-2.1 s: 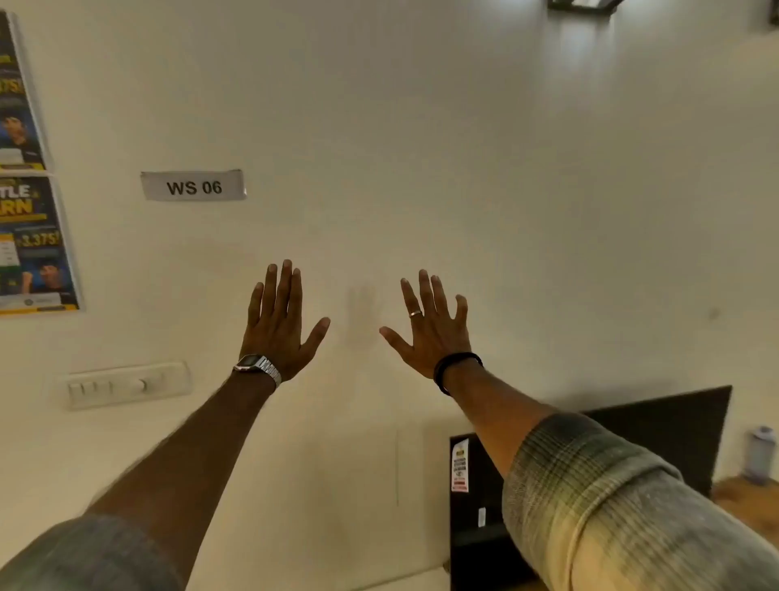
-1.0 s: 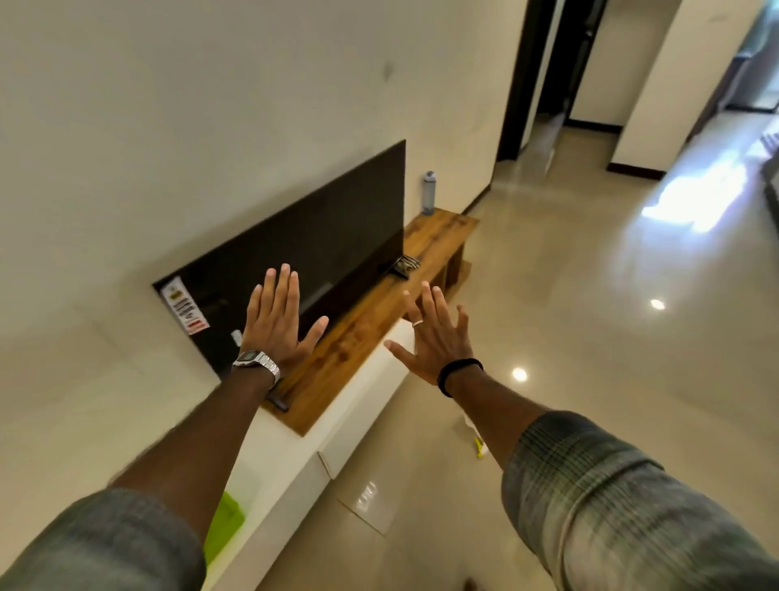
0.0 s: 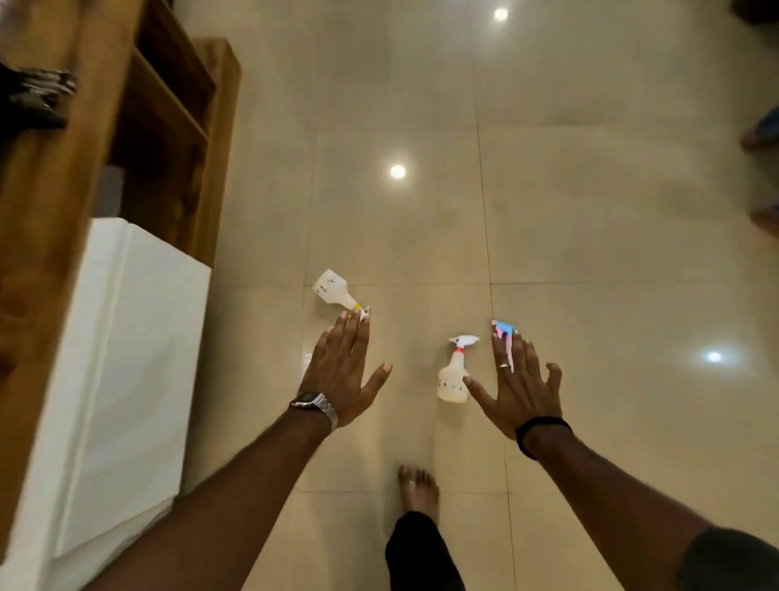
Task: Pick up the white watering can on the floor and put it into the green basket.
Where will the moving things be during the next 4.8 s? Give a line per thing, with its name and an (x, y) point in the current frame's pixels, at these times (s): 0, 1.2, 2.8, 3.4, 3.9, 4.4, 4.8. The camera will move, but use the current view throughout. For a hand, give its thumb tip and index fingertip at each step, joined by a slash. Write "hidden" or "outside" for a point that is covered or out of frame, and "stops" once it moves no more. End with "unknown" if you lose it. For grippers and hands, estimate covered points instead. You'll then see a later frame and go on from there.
white spray bottle with red collar: (454, 377) (449, 375) hidden hidden hidden outside outside
left hand: (387, 362)/(365, 315) (445, 374)/(437, 371) unknown
right hand: (471, 378)/(499, 336) (457, 376)/(461, 380) unknown

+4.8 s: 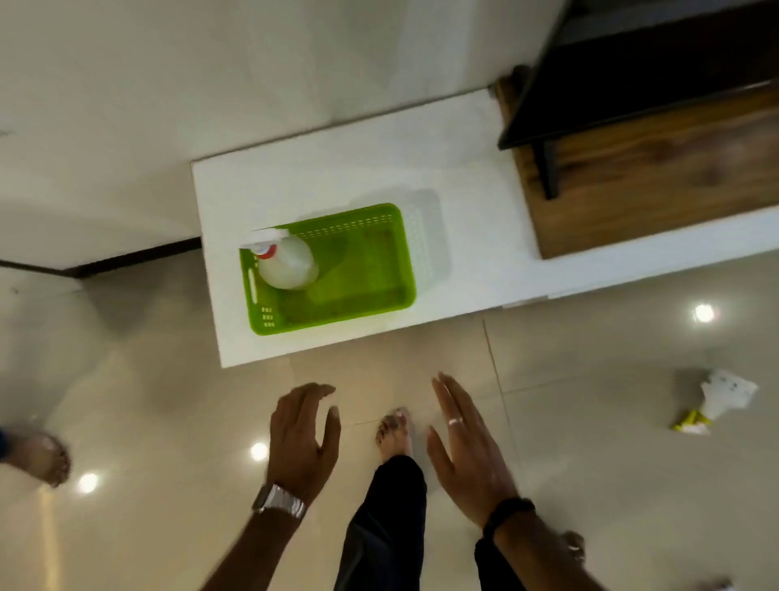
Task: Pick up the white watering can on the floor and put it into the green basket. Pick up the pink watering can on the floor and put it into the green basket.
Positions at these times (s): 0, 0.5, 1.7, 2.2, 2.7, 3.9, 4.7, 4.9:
spray bottle with pink and blue head: outside outside outside outside outside hidden outside (269, 531)
left hand: (336, 414)/(334, 392) (592, 503)/(584, 490) outside outside outside unknown
right hand: (441, 434)/(449, 385) outside outside outside outside unknown

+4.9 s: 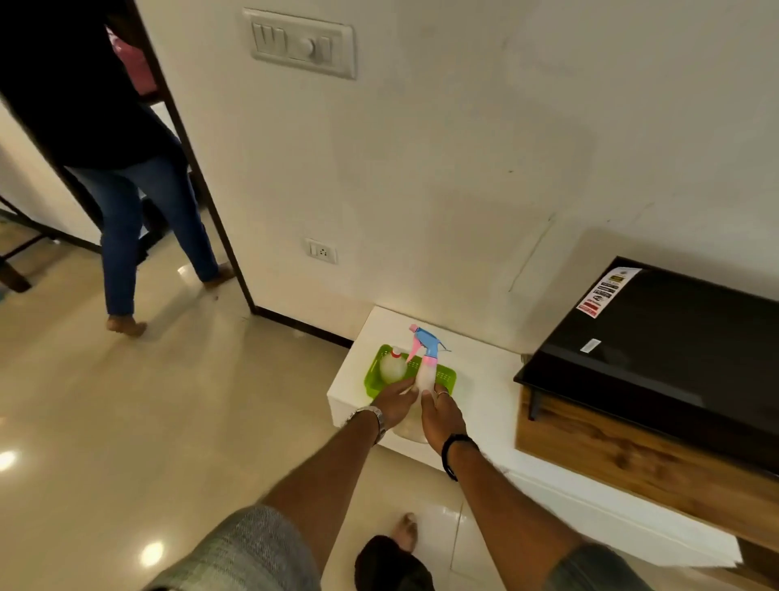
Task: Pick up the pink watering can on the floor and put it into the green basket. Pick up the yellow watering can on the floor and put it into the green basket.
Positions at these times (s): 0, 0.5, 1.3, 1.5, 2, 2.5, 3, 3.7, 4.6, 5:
spray bottle with pink and blue head: (424, 381) (446, 364) (422, 370) stops
left hand: (415, 390)/(419, 381) (431, 374)/(439, 350) (415, 394)/(417, 370) (413, 392)/(411, 369) (418, 392)/(424, 378) (547, 514)/(564, 484) outside outside outside outside
right hand: (427, 391)/(428, 385) (441, 369)/(445, 365) (421, 378)/(423, 367) (422, 379)/(430, 371) (442, 404)/(461, 397) outside outside outside outside outside

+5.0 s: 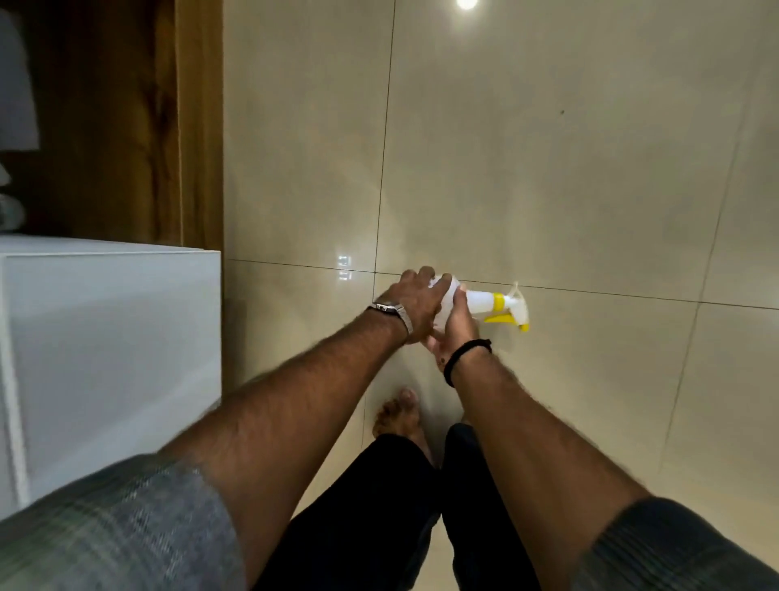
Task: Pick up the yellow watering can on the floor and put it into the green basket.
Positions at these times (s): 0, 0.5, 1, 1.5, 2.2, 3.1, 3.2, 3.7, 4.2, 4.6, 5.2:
spray bottle with yellow trigger: (460, 302) (466, 322) hidden hidden hidden outside outside outside outside outside outside
left hand: (434, 312)/(442, 275) outside/(301, 288) unknown
right hand: (454, 283)/(438, 296) (349, 504)/(458, 334) unknown

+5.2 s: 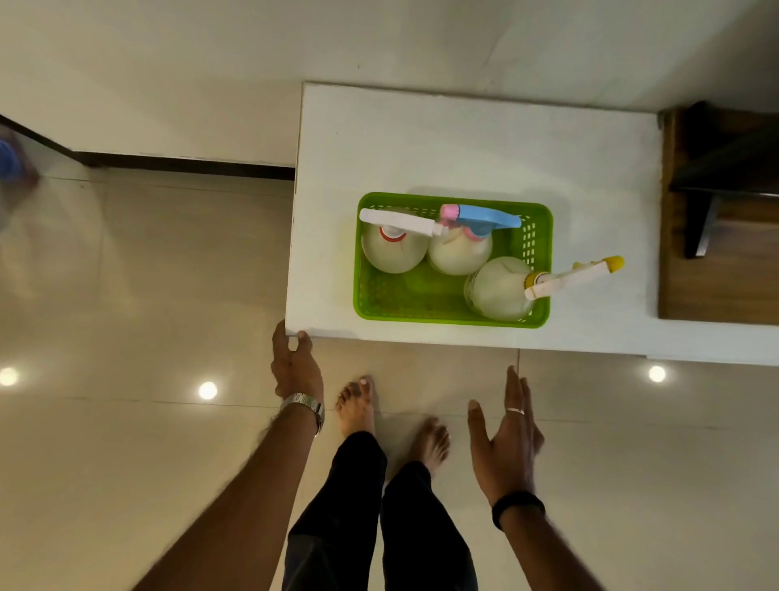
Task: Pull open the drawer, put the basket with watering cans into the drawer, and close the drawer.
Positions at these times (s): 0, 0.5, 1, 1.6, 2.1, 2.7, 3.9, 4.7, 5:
white spray bottle with red collar: (394, 241) (394, 241) (394, 241) (394, 241) (394, 241) (394, 241) (373, 437) (365, 464) (365, 464)
spray bottle with pink and blue head: (461, 244) (461, 244) (461, 244) (461, 244) (461, 244) (461, 244) (414, 432) (404, 459) (404, 459)
spray bottle with yellow trigger: (506, 288) (506, 288) (506, 288) (506, 288) (506, 288) (506, 288) (447, 463) (432, 483) (432, 483)
green plastic basket: (453, 261) (453, 261) (453, 261) (453, 261) (453, 261) (454, 267) (409, 449) (399, 471) (399, 471)
white drawer: (469, 346) (465, 365) (460, 382) (461, 440) (463, 458) stops
left hand: (345, 385)/(333, 367) (390, 423)/(362, 374) (434, 480)/(407, 416) (425, 587)/(398, 516) (413, 567)/(381, 506) (356, 253)/(372, 265) (337, 422)/(356, 430) (341, 563)/(364, 555) (345, 568)/(365, 566)
right hand: (475, 404)/(511, 371) (476, 419)/(497, 374) (472, 465)/(499, 411) (471, 568)/(497, 510) (479, 552)/(503, 501) (556, 256)/(537, 261) (468, 440)/(462, 436) (487, 486)/(481, 470) (514, 567)/(486, 578)

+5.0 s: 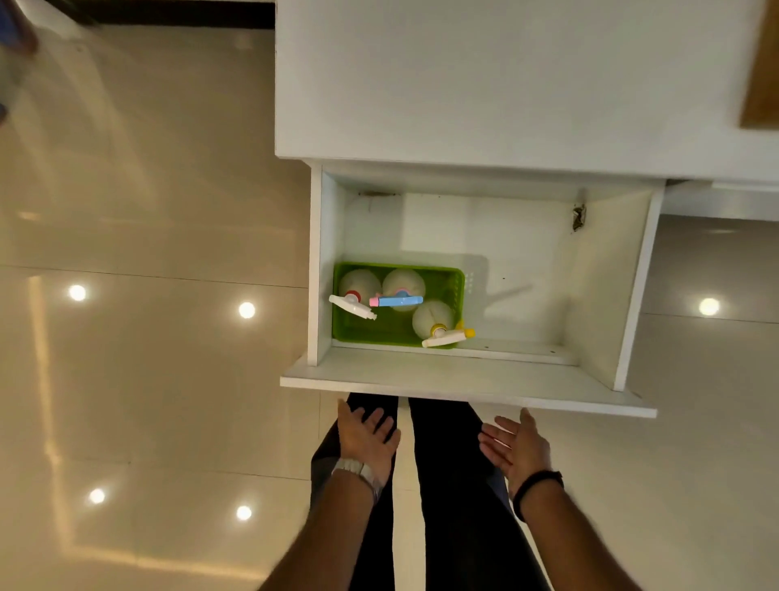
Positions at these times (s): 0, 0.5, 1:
white drawer: (472, 290) (479, 281) (487, 224)
left hand: (347, 397)/(370, 405) (331, 323)/(374, 316) (329, 225)/(381, 237)
right hand: (521, 412)/(491, 422) (558, 346)/(536, 352) (584, 242)/(551, 254)

